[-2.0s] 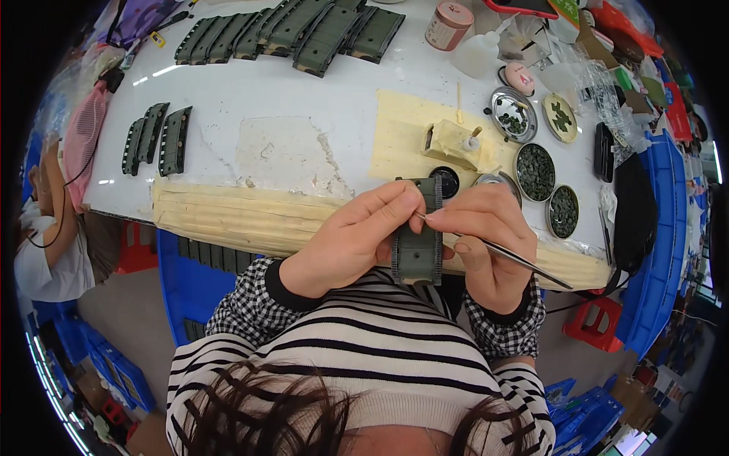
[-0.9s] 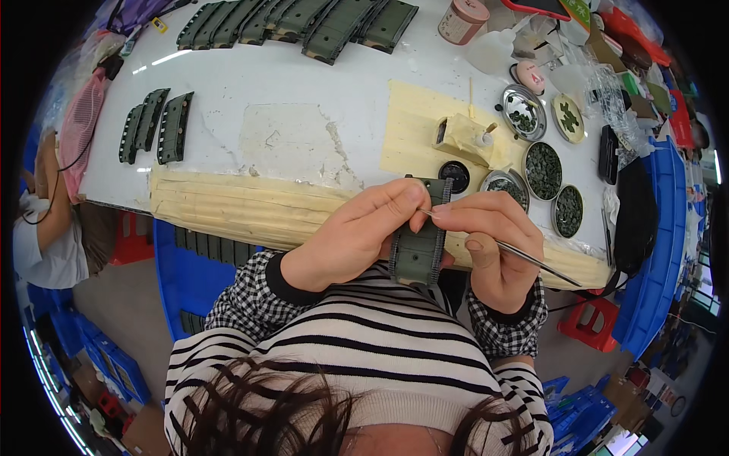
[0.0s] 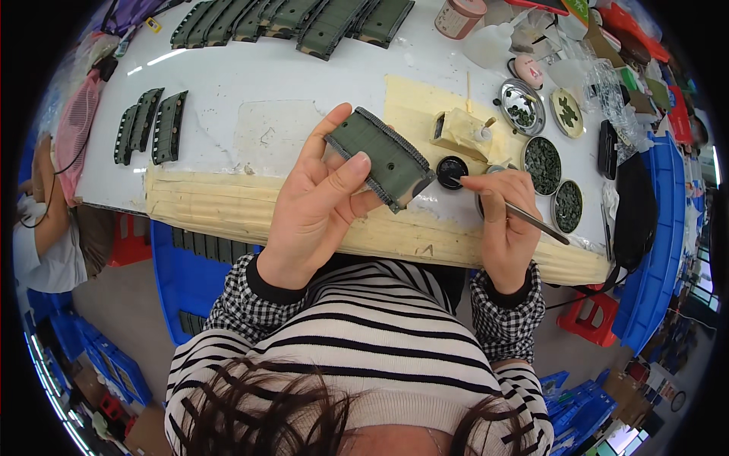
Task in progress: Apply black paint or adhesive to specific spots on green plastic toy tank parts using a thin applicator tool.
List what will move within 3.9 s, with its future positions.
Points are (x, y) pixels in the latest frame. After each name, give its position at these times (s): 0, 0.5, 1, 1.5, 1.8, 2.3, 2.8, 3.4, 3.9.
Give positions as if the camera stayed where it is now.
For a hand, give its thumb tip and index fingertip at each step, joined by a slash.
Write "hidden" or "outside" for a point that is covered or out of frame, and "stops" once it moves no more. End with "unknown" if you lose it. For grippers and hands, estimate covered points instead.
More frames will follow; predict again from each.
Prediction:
green camouflage toy tank hull: (380, 158) (392, 161) (393, 163) (393, 162) (393, 162) (403, 161) (401, 130) (413, 167) (400, 165)
metal tweezers: (513, 210) (502, 256) (502, 255) (490, 273) (489, 277) (535, 261) (524, 275) (531, 272) (503, 288)
left hand: (357, 152)/(356, 108) (376, 156)/(367, 115) (375, 156)/(369, 118) (373, 157)/(367, 114) (375, 161)/(366, 113) (343, 129)/(376, 115) (342, 100)/(405, 119) (375, 134)/(391, 116) (381, 156)/(377, 103)
right hand: (483, 188)/(473, 181) (464, 236)/(445, 217) (461, 233)/(443, 215) (437, 250)/(434, 222) (437, 251)/(434, 227) (563, 295)/(499, 226) (520, 291)/(498, 219) (496, 261)/(497, 204) (454, 275)/(462, 231)

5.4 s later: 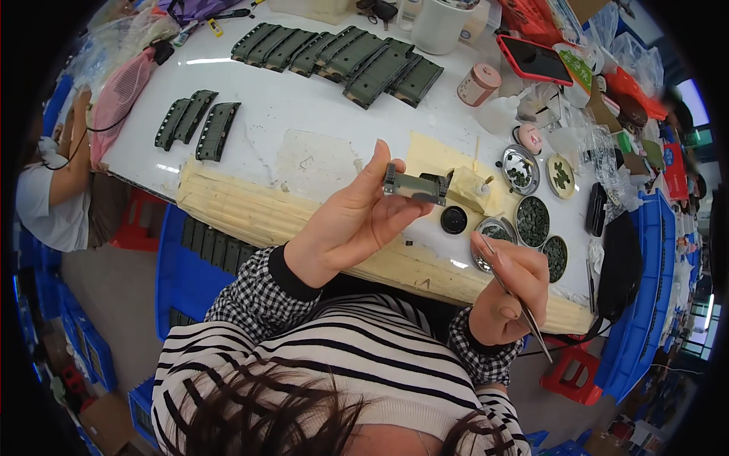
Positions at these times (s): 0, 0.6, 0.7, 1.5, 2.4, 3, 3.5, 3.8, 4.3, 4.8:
green camouflage toy tank hull: (415, 186) (420, 171) (419, 172) (414, 196) (415, 200) (427, 193) (422, 169) (423, 171) (425, 177) (418, 188)
metal tweezers: (518, 298) (493, 295) (492, 294) (502, 294) (498, 295) (527, 292) (513, 289) (501, 275) (497, 273) (484, 297)
left hand: (368, 142)/(409, 169) (377, 134)/(421, 165) (376, 135)/(420, 165) (398, 184)/(397, 148) (397, 180)/(403, 149) (383, 149)/(415, 159) (381, 133)/(426, 163) (383, 137)/(426, 164) (384, 139)/(423, 167) (390, 146)/(404, 164)
right hand: (488, 311)/(489, 254) (435, 285)/(452, 236) (435, 282)/(450, 234) (462, 277)/(469, 247) (453, 287)/(459, 250) (505, 307)/(503, 247) (490, 276)/(486, 238) (472, 262)/(470, 232) (464, 275)/(471, 223) (445, 264)/(459, 233)

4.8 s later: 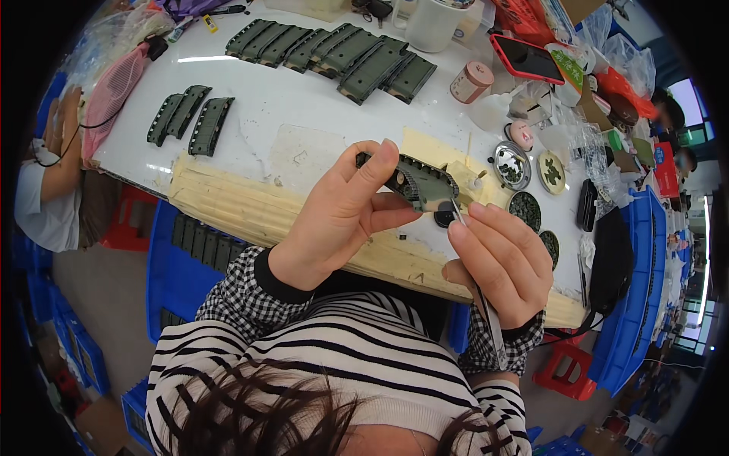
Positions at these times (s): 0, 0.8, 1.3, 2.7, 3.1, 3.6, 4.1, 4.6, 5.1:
green camouflage toy tank hull: (412, 181) (420, 176) (409, 160) (409, 238) (408, 219) (415, 227) stops
metal tweezers: (481, 287) (488, 290) (506, 266) (525, 219) (554, 236) (513, 266) (468, 275) stops
left hand: (385, 138)/(397, 158) (375, 127)/(406, 154) (370, 123)/(415, 157) (413, 233)/(423, 211) (412, 224)/(419, 202) (411, 236)/(419, 213) (412, 244)/(412, 219) (412, 242)/(412, 213) (408, 241)/(415, 214)
right hand: (440, 255)/(455, 224) (440, 275)/(463, 230) (469, 260)/(474, 223) (522, 214)/(528, 211) (538, 219)/(543, 219) (463, 228)/(468, 213) (451, 224)/(458, 206) (450, 225)/(445, 204) (452, 223)/(452, 204)

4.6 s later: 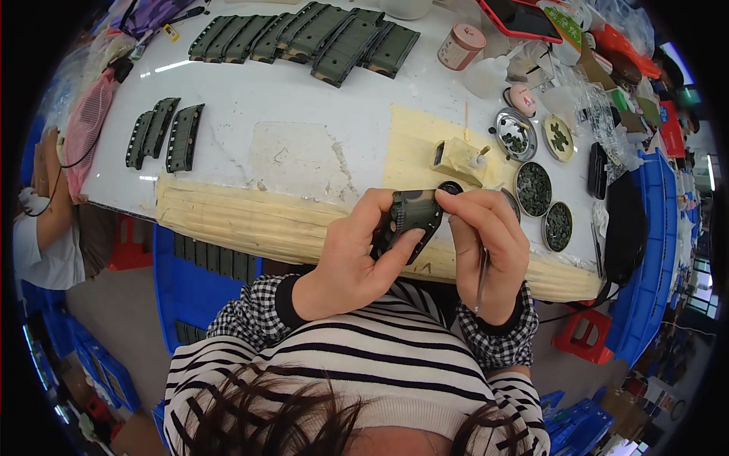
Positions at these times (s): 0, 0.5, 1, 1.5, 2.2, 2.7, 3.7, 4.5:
green camouflage toy tank hull: (410, 222) (414, 222) (412, 222) (396, 215) (393, 218) (405, 222) (402, 232) (411, 210)
metal tweezers: (482, 271) (481, 271) (473, 278) (568, 251) (565, 230) (581, 254) (448, 283) (478, 285)
left hand: (413, 234)/(410, 203) (409, 233)/(413, 202) (405, 234)/(410, 204) (403, 215)/(405, 186) (400, 209)/(404, 184) (409, 223)/(413, 195) (409, 244)/(414, 200) (410, 226)/(413, 188)
right hand: (453, 214)/(445, 192) (456, 210)/(453, 191) (458, 218)/(456, 194) (552, 217)/(559, 211) (558, 225)/(561, 219) (560, 224)/(568, 213) (432, 217)/(437, 198) (449, 221)/(458, 194)

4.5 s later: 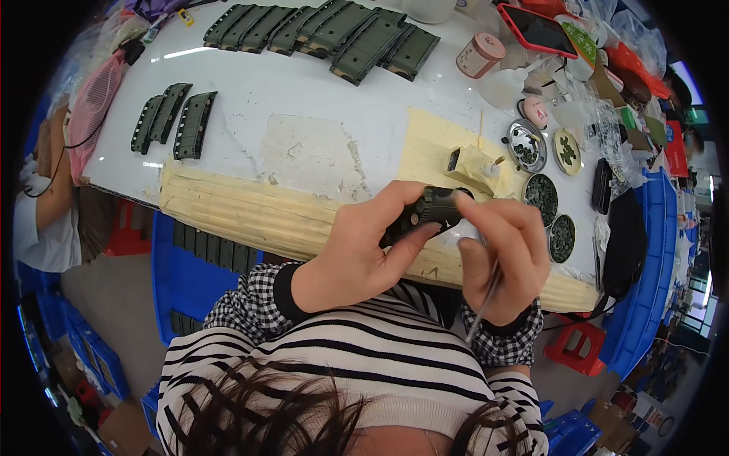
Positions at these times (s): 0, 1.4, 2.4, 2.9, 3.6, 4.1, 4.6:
green camouflage toy tank hull: (424, 214) (411, 220) (415, 243) (410, 232) (420, 223) (418, 223) (426, 213)
metal tweezers: (487, 292) (523, 202) (544, 249) (559, 237) (541, 253) (543, 249) (503, 207)
thin needle applicator with wooden handle: (498, 161) (498, 161) (490, 198) (522, 180) (496, 203) (491, 205) (498, 162)
left hand: (421, 230)/(427, 192) (401, 185)/(429, 181) (407, 193)/(453, 206) (395, 181)/(438, 187) (436, 245)/(435, 170) (433, 245)/(433, 170) (396, 218)/(426, 188)
right hand: (462, 227)/(474, 201) (507, 170)/(518, 155) (499, 197)/(492, 188) (529, 179)/(526, 175) (510, 205)/(499, 194) (512, 199)/(502, 189) (499, 172)/(506, 162)

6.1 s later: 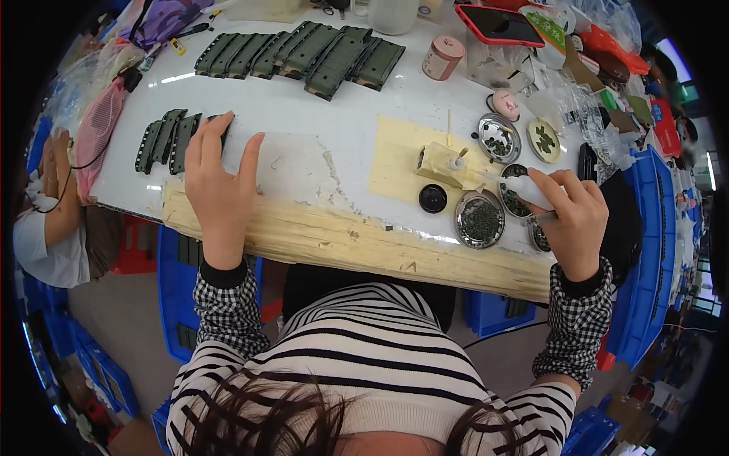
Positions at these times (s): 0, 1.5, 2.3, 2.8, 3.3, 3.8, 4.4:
metal tweezers: (547, 215) hidden hidden (514, 245) (505, 226) (508, 248) (476, 281)
green camouflage toy tank hull: (336, 62) (336, 62) (348, 48) (352, 201) (370, 198) (400, 218) (409, 225)
small translucent glue bottle: (529, 189) (531, 138) (543, 106) stops
left hand: (256, 135)/(232, 116) (296, 83)/(285, 81) (352, 72)/(338, 66) (363, 201)/(351, 142) (368, 189)/(374, 161) (396, 202)/(412, 209) (402, 197)/(417, 226)
right hand: (538, 203)/(538, 173) (528, 152)/(528, 124) (578, 120)/(555, 106) (492, 231)/(494, 214) (476, 214)/(478, 208) (477, 240)/(467, 227) (425, 271)/(434, 235)

